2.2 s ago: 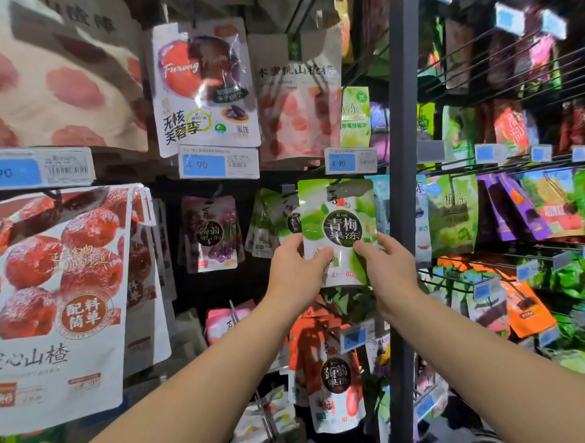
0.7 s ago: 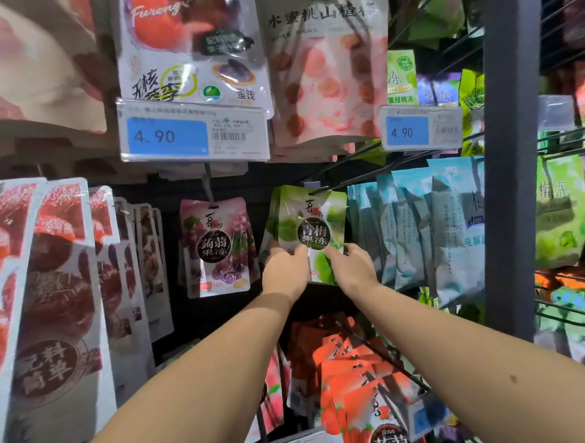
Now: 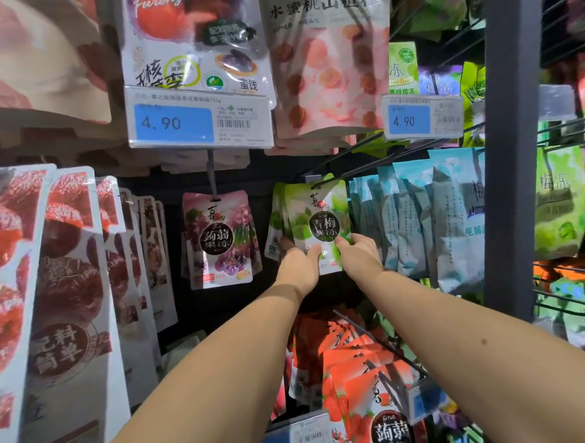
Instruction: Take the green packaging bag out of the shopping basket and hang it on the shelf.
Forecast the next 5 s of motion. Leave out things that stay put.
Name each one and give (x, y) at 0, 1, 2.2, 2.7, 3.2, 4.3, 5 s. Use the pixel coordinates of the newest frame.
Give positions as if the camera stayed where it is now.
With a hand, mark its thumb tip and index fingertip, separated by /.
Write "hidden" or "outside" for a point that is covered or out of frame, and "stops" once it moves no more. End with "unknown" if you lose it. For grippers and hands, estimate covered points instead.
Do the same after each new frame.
left hand: (316, 244)/(298, 261) outside outside outside outside outside outside
right hand: (336, 234)/(340, 240) outside outside unknown

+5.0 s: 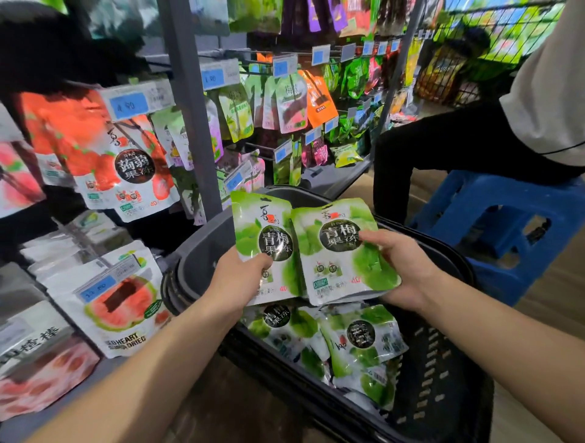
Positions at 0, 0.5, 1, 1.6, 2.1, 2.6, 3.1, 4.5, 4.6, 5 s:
green plum jelly pouch: (268, 247) (251, 241) (239, 229) (221, 226) (145, 251) outside outside outside outside outside
green plum jelly pouch: (344, 249) (304, 254) (286, 244) (273, 241) (224, 260) outside outside outside outside outside
green plum jelly pouch: (363, 338) (363, 338) (363, 338) (367, 349) (383, 332) (139, 354) outside outside outside outside
left hand: (269, 261)/(270, 260) (289, 253)/(288, 250) (278, 248)/(268, 237) (263, 245)/(254, 236) (205, 265)/(192, 270) outside outside outside outside outside
right hand: (354, 246)/(331, 244) (312, 248)/(307, 247) (356, 325)/(356, 314) (366, 353)/(366, 311) (357, 299)/(362, 276) (220, 229)/(249, 218) (13, 41)/(77, 58) outside outside outside

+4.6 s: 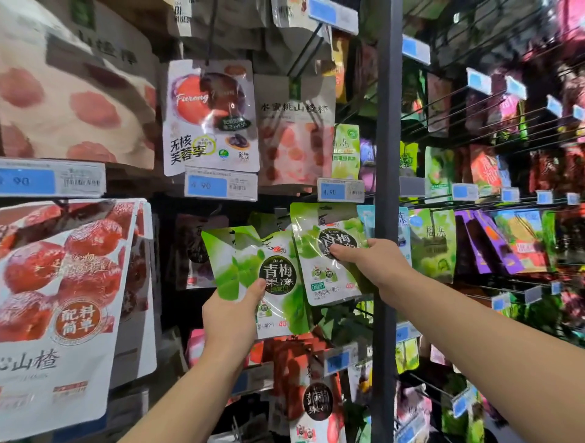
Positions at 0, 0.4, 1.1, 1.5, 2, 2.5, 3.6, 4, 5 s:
green plum jelly pouch: (229, 267) (226, 276) (222, 276) (219, 278) (218, 273) (215, 276) (267, 266) (267, 286) (259, 247)
green plum jelly pouch: (276, 283) (273, 292) (267, 292) (258, 293) (256, 286) (252, 289) (314, 272) (333, 252) (314, 307)
green plum jelly pouch: (333, 252) (336, 255) (332, 255) (315, 251) (290, 248) (284, 247) hidden hidden hidden
left hand: (262, 279)/(258, 281) (259, 286)/(255, 287) (253, 288)/(250, 288) (244, 289)/(241, 288) (243, 283)/(238, 285) (242, 286)/(237, 286) (281, 269)/(289, 278) (262, 267)/(269, 279) (271, 262)/(270, 263)
right hand: (330, 248)/(340, 251) (336, 251)/(344, 250) (328, 256)/(338, 254) (314, 256)/(327, 254) (292, 252)/(310, 248) (286, 252)/(304, 247) (325, 260)/(332, 259) (346, 247)/(355, 246) (319, 291)/(325, 288)

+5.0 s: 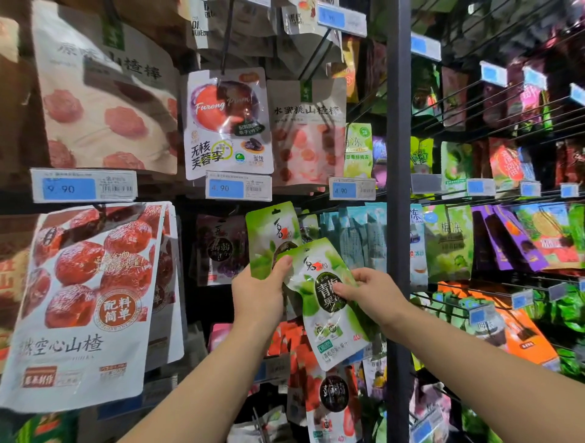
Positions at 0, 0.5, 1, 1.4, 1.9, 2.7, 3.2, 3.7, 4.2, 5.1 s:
green plum jelly pouch: (274, 245) (275, 272) (278, 276) (272, 274) (270, 273) (316, 266) (341, 254) (339, 250) (333, 252) (305, 248)
green plum jelly pouch: (327, 301) (345, 261) (340, 252) (325, 249) (307, 247) (301, 240) (295, 233) (295, 233) (295, 233) hidden
left hand: (286, 258)/(285, 259) (281, 258)/(279, 265) (284, 261)/(281, 267) (275, 262)/(273, 268) (273, 265)/(273, 279) (322, 253)/(323, 260) (329, 265)/(326, 253) (329, 258)/(328, 247) (319, 261)/(317, 257) (287, 259)/(283, 260)
right hand: (333, 286)/(338, 284) (358, 253)/(367, 251) (352, 244)/(358, 245) (337, 244)/(347, 241) (315, 245)/(321, 246) (330, 261)/(336, 257) (352, 251)/(367, 244) (350, 244)/(366, 241) (342, 266)/(356, 253) (310, 260)/(321, 261)

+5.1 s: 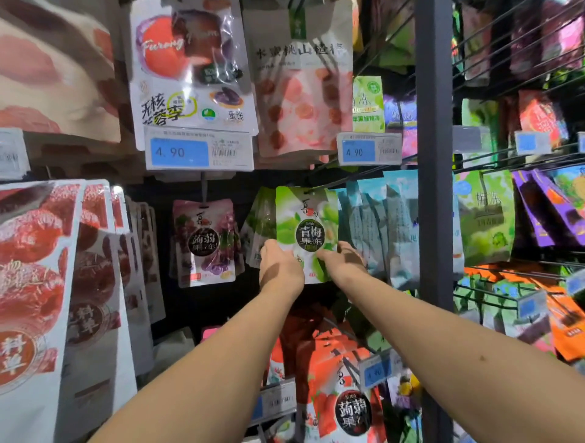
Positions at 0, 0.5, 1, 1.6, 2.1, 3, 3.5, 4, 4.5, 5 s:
left hand: (285, 249)/(280, 251) (293, 253)/(282, 250) (380, 372)/(372, 357) outside outside outside outside outside outside outside
right hand: (315, 249)/(327, 249) (324, 250)/(331, 256) (391, 380)/(395, 360) outside outside outside outside outside outside outside

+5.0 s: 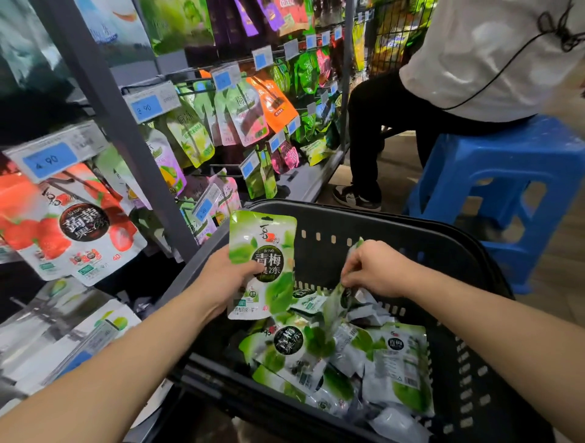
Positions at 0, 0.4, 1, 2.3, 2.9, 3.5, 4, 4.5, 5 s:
green plum jelly pouch: (262, 265) (258, 267) (264, 281) hidden hidden hidden hidden outside hidden
green plum jelly pouch: (340, 294) (336, 258) (305, 266) (239, 262) (170, 271) outside outside outside outside
green plum jelly pouch: (289, 349) (289, 349) (289, 349) (302, 358) (301, 270) outside outside outside outside
left hand: (261, 269)/(260, 256) (261, 271)/(260, 253) (290, 250)/(294, 252) (243, 251)/(235, 247) (172, 251)/(150, 279) outside unknown
right hand: (343, 281)/(343, 279) (345, 237)/(356, 246) (318, 250)/(318, 257) (315, 370)/(321, 333) (309, 283)/(300, 270) outside outside outside outside

